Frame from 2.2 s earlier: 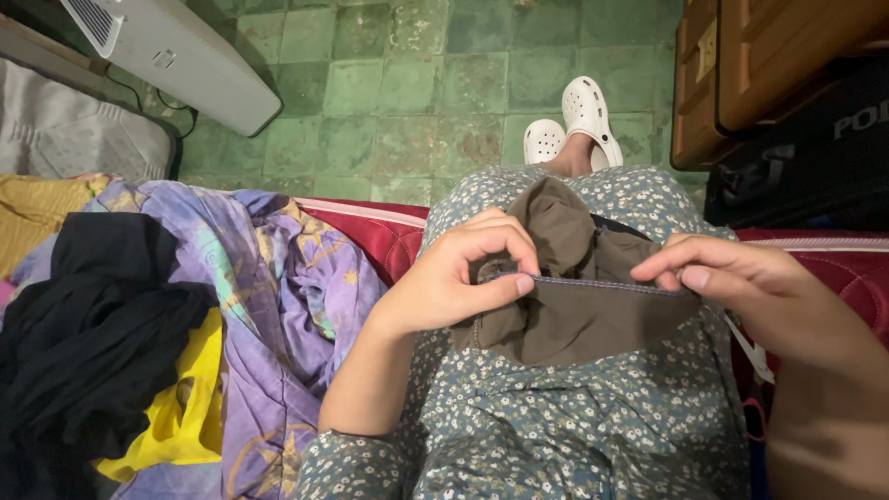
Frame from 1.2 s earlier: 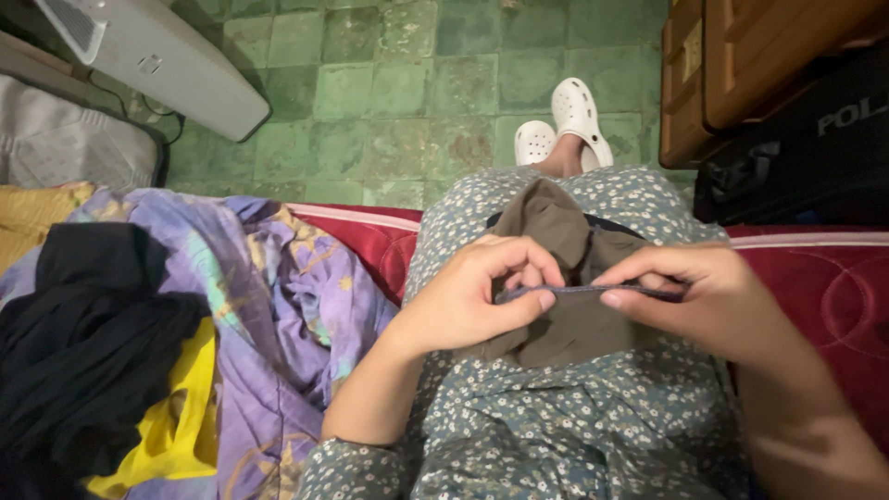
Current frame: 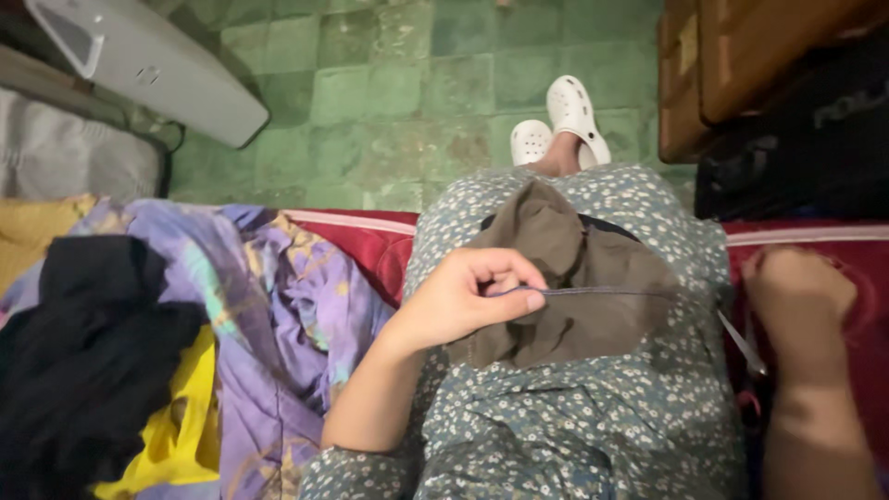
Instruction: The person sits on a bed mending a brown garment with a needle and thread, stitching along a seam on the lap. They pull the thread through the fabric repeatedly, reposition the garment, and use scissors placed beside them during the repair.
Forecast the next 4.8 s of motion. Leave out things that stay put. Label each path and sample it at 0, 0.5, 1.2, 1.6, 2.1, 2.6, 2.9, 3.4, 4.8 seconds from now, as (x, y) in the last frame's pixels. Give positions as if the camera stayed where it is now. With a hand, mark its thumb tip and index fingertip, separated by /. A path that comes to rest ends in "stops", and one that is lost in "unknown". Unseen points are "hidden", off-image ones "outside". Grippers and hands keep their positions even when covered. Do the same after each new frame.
brown garment: (569, 278) (548, 279) (532, 274) (531, 276) (530, 274) stops
sewing needle with thread: hidden hidden (571, 310) (568, 311) (568, 308) (568, 322) (568, 340) (567, 336) hidden
left hand: (537, 302)/(537, 298) (529, 302)/(534, 293) (530, 309)/(535, 300) (528, 318)/(537, 304) (544, 324)/(532, 304) (542, 326)/(539, 321) (525, 342)/(541, 342) (524, 350)/(536, 350) (547, 304)/(537, 309)
right hand: (756, 260)/(775, 279) (741, 306)/(740, 300) (584, 328)/(593, 325) (580, 331)/(587, 325) (577, 327)/(591, 320) (572, 328)/(589, 330) (573, 333)/(591, 340) (572, 334)/(584, 337) (591, 276)/(593, 252)

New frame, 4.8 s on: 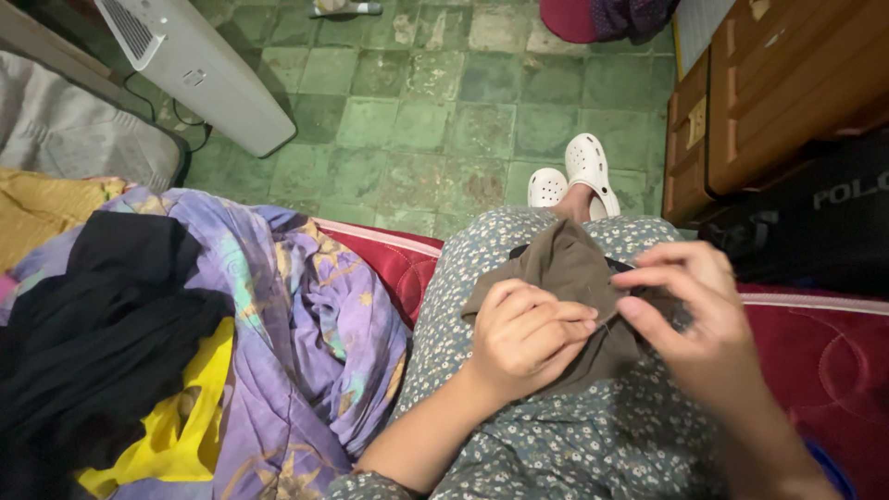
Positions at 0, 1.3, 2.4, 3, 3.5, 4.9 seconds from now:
brown garment: (576, 292) (582, 312) (554, 316) (559, 316) (559, 316) (563, 300)
sewing needle with thread: hidden hidden (506, 243) hidden hidden (599, 335)
left hand: (587, 327)/(580, 330) (577, 317)/(565, 280) (528, 255)/(524, 261) (545, 284)/(503, 294) (525, 317)/(505, 334) (571, 339)/(571, 329)

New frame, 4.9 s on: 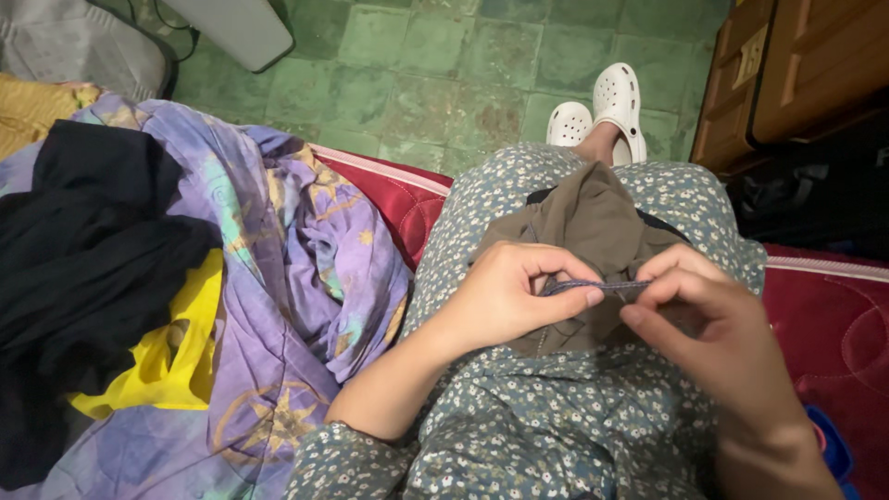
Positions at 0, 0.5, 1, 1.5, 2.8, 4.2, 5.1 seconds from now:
brown garment: (589, 258) (590, 258) (591, 258) (586, 253) (587, 258) (591, 269) (572, 275)
sewing needle with thread: (621, 297) (612, 300) (612, 299) (611, 301) (616, 316) hidden hidden
left hand: (591, 300)/(591, 289) (591, 300)/(591, 288) (594, 305)/(591, 288) (592, 310)/(596, 298) (590, 313)/(588, 303) (567, 254)/(567, 245) (607, 90)/(617, 99)
right hand: (628, 318)/(639, 314) (619, 324)/(633, 319) (618, 322)/(633, 319) (618, 317)/(627, 313) (622, 337)/(635, 334) (625, 303)/(612, 315) (617, 280)/(606, 244)

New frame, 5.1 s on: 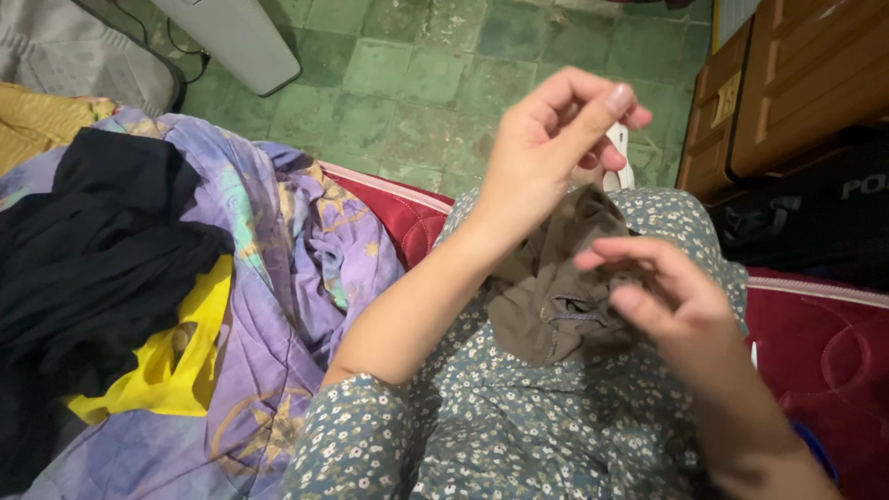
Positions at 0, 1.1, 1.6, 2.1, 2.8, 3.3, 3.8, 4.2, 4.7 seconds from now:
brown garment: (572, 281) (586, 276) (578, 267) (577, 271) (586, 273) (590, 279) stops
sewing needle with thread: hidden hidden hidden hidden hidden hidden (556, 222) (557, 181) hidden
left hand: (608, 108)/(616, 117) (535, 280)/(531, 277) (563, 317)/(533, 313) (565, 328)/(543, 320) (559, 319)/(548, 303) (593, 287)/(606, 302) (562, 238)/(577, 258) (560, 193)/(578, 212) (557, 152)/(575, 167)
right hand: (615, 286)/(605, 252) (772, 170)/(729, 187) (579, 347)/(585, 314) (612, 320)/(614, 311) (735, 195)/(684, 214) (593, 171)/(575, 168) (614, 342)/(605, 298) (613, 352)/(599, 298) (614, 340)/(598, 290)

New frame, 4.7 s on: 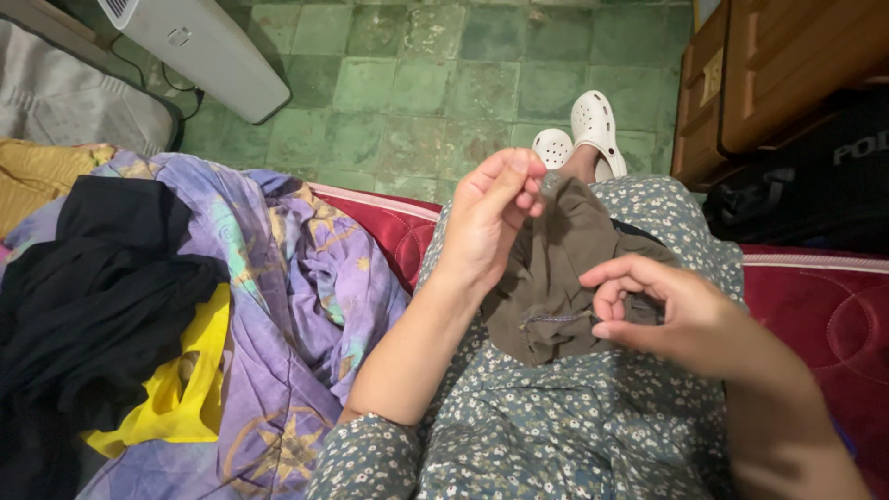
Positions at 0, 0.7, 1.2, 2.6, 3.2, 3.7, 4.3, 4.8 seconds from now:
sewing needle with thread: hidden hidden (775, 274) hidden (596, 338) (594, 337) (590, 339) hidden
left hand: (522, 159)/(542, 172) (546, 244)/(562, 263) (487, 223)/(500, 235) (571, 327)/(567, 318) (572, 335)/(569, 322) (571, 337)/(568, 324) (575, 347)/(577, 332) (562, 342)/(567, 325)
right hand: (600, 339)/(580, 289) (771, 148)/(745, 178) (761, 287)/(717, 261) (620, 344)/(618, 350) (597, 362)/(615, 361) (597, 360)/(614, 360) (599, 350)/(610, 347) (590, 389)/(587, 346)

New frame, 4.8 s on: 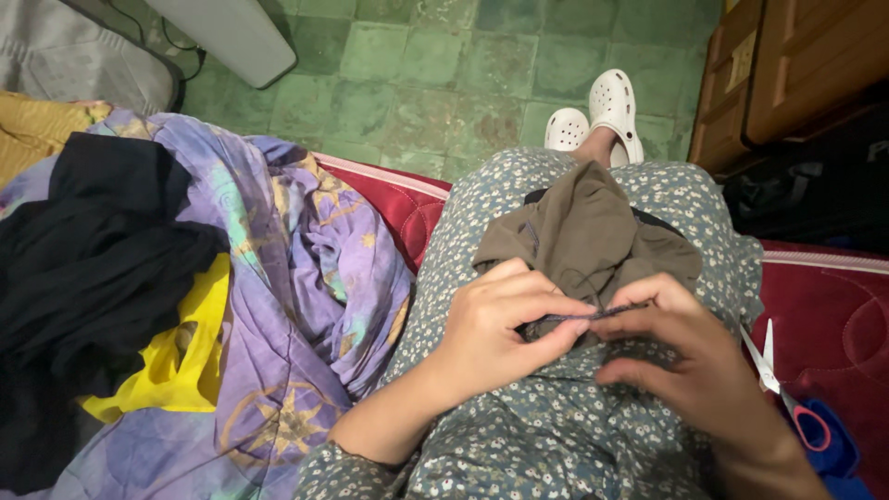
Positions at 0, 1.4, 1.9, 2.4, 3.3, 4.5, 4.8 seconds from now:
brown garment: (586, 253) (582, 258) (595, 269) (582, 274) stops
left hand: (578, 328)/(586, 311) (583, 331)/(591, 315) (570, 292)/(577, 280) (552, 196)/(563, 192) (587, 290)/(590, 275) (571, 286)/(593, 252) (583, 255)/(607, 264)
right hand: (602, 377)/(603, 333) (600, 328)/(627, 309) (597, 339)/(628, 300) (597, 342)/(615, 286) (792, 210)/(733, 234) (857, 63)/(747, 107) (632, 76)/(597, 93)

